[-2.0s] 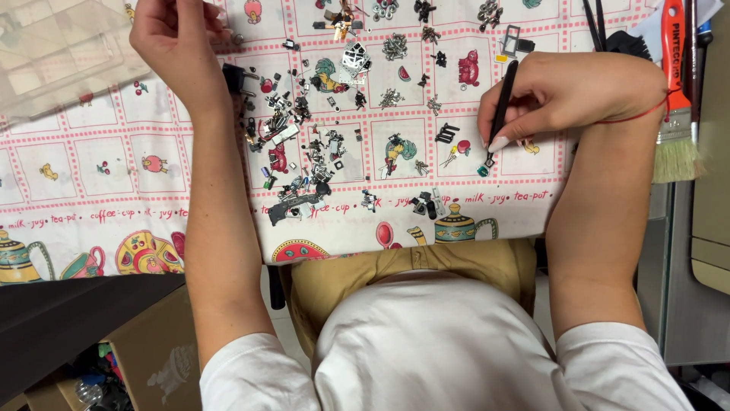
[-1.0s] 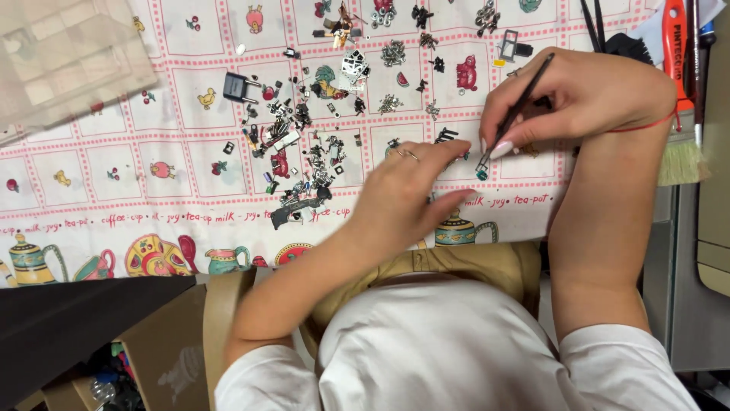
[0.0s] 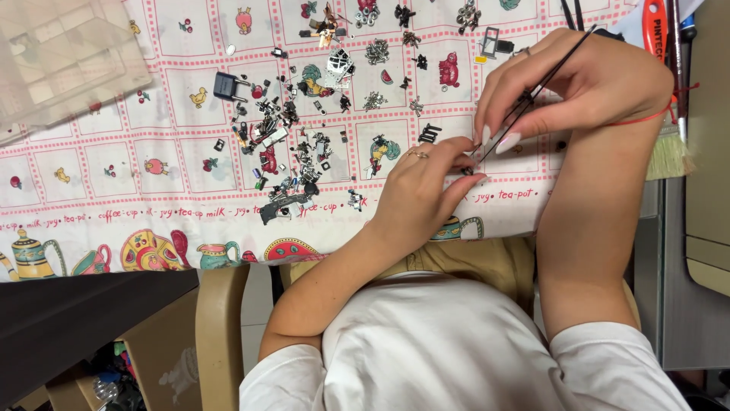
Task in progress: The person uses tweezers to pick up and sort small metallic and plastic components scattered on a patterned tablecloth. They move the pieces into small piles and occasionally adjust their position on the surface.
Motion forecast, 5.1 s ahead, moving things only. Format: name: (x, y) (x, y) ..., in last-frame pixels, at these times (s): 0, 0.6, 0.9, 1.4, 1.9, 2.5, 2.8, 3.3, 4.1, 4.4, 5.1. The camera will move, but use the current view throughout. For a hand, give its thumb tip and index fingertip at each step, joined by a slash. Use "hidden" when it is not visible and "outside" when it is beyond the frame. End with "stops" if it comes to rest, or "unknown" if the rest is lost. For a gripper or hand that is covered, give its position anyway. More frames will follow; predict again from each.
black tweezers: (533, 95) (538, 83) (458, 44) (378, 81) (306, 89) (287, 83) (303, 74) outside outside outside (384, 65)
left hand: (481, 177)/(470, 147) (483, 180)/(482, 161) (523, 283)/(505, 266) (506, 283)/(506, 263) (510, 284)/(494, 282) (504, 290)/(481, 288) (506, 290)/(499, 285) (505, 283)/(495, 283) (513, 269)/(506, 267) (510, 268)/(511, 254) (503, 284)/(492, 285)
right hand: (512, 133)/(492, 134) (511, 126)/(494, 119) (415, 76)/(424, 64) (354, 91)/(352, 82) (291, 99)/(282, 90) (270, 97)/(264, 92) (281, 85)/(276, 81) outside outside outside (352, 75)/(350, 61)

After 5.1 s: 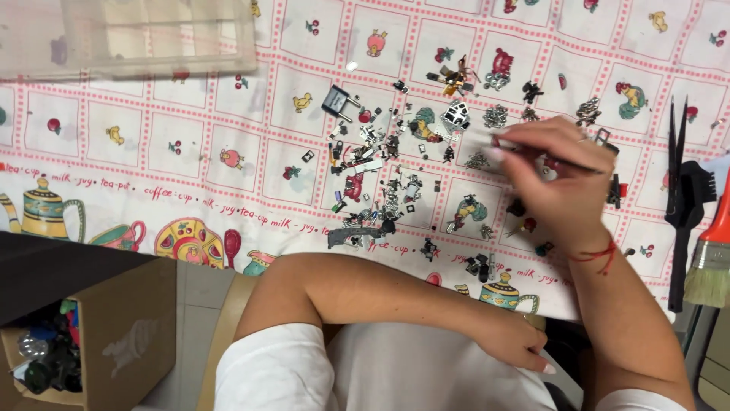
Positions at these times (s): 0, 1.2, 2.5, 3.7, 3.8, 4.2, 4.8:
black tweezers: (538, 153) (437, 117) (544, 146) (538, 140) (539, 139) (548, 139) (535, 145)
right hand: (494, 148)/(502, 137) (408, 122)/(407, 113) (502, 156)/(503, 147) (502, 150)/(504, 138) (501, 150)/(503, 138) (508, 147)/(513, 140) (498, 151)/(500, 138)

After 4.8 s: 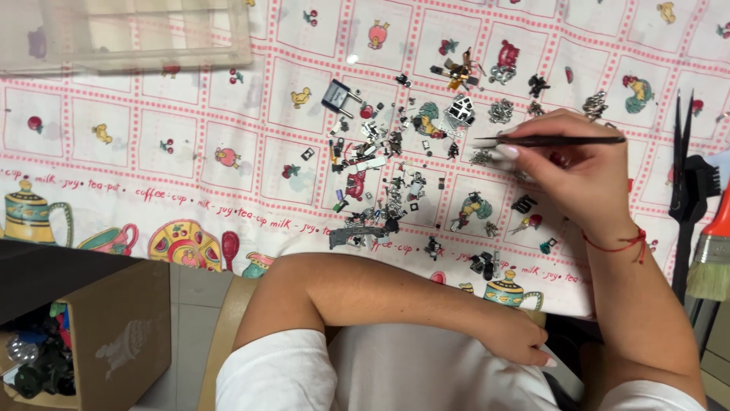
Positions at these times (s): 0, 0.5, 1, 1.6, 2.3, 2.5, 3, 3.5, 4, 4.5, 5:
black tweezers: (550, 140) (454, 129) (464, 125) (554, 144) (546, 144) (513, 140) (447, 128) (454, 122) (556, 156) (549, 188) (546, 189)
right hand: (510, 147)/(513, 134) (426, 134)/(421, 130) (432, 130)/(430, 126) (517, 147)/(517, 140) (510, 144)/(510, 137) (482, 144)/(478, 133) (420, 132)/(415, 126) (424, 127)/(419, 124) (513, 158)/(520, 145) (518, 192)/(517, 188) (516, 193)/(514, 190)

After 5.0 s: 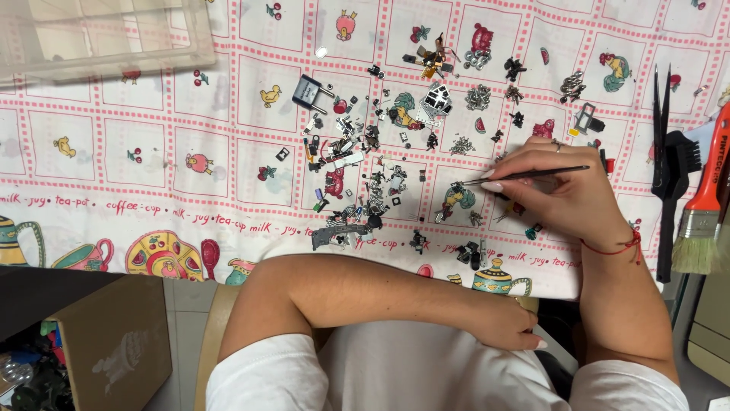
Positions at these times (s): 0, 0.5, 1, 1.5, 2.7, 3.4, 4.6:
black tweezers: (526, 175) (525, 174) (527, 174) (529, 173) (539, 162) (540, 157) (522, 158)
right hand: (496, 181)/(494, 178) (494, 182)/(493, 179) (497, 182)/(494, 178) (498, 182)/(494, 178) (506, 177)/(504, 169) (512, 170)/(514, 165) (501, 176)/(491, 177)

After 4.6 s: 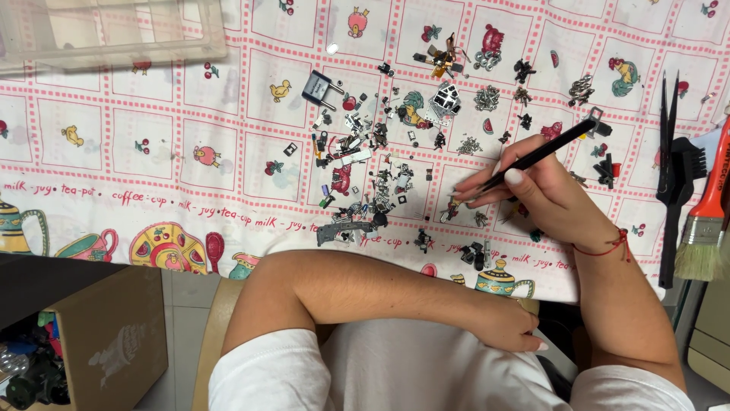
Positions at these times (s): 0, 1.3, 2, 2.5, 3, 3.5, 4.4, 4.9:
black tweezers: (533, 159) (543, 164) (449, 135) (385, 115) (393, 115) (553, 97) (584, 94) (571, 97)
left hand: (541, 346)/(524, 334) (545, 347)/(525, 335) (543, 355)/(515, 342) (544, 359)/(513, 343) (544, 361)/(513, 342) (544, 356)/(508, 346) (547, 349)/(522, 341) (549, 349)/(522, 343)
right hand: (512, 177)/(501, 177) (504, 175)/(500, 178) (419, 142)/(417, 128) (355, 124)/(360, 114) (359, 122)/(363, 119) (503, 93)/(521, 89) (540, 94)/(555, 90) (528, 94)/(540, 88)

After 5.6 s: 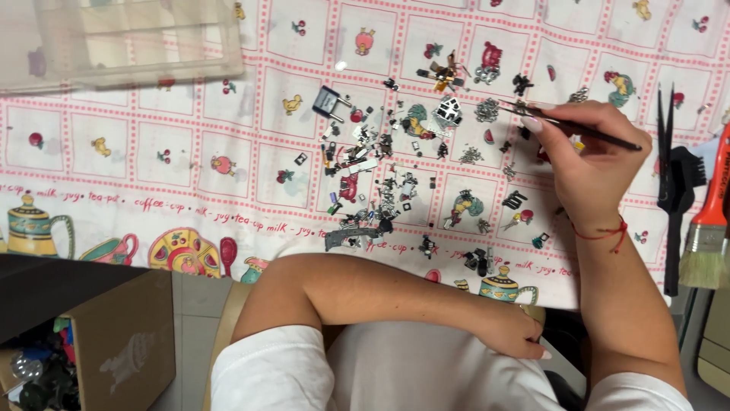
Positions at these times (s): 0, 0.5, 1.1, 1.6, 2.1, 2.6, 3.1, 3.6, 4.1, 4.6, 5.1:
black tweezers: (570, 127) (480, 126) (407, 124) (417, 119) (516, 108) (595, 103) (571, 104) (563, 107) (570, 106) (571, 105) (535, 136)
right hand: (535, 115)/(549, 111) (441, 124)/(448, 116) (376, 133)/(381, 126) (386, 125)/(391, 124) (469, 114)/(482, 107) (553, 103)/(566, 102) (530, 100)/(541, 102) (522, 105)/(535, 106) (527, 101)/(540, 107) (530, 100)/(544, 106) (493, 138)/(511, 128)

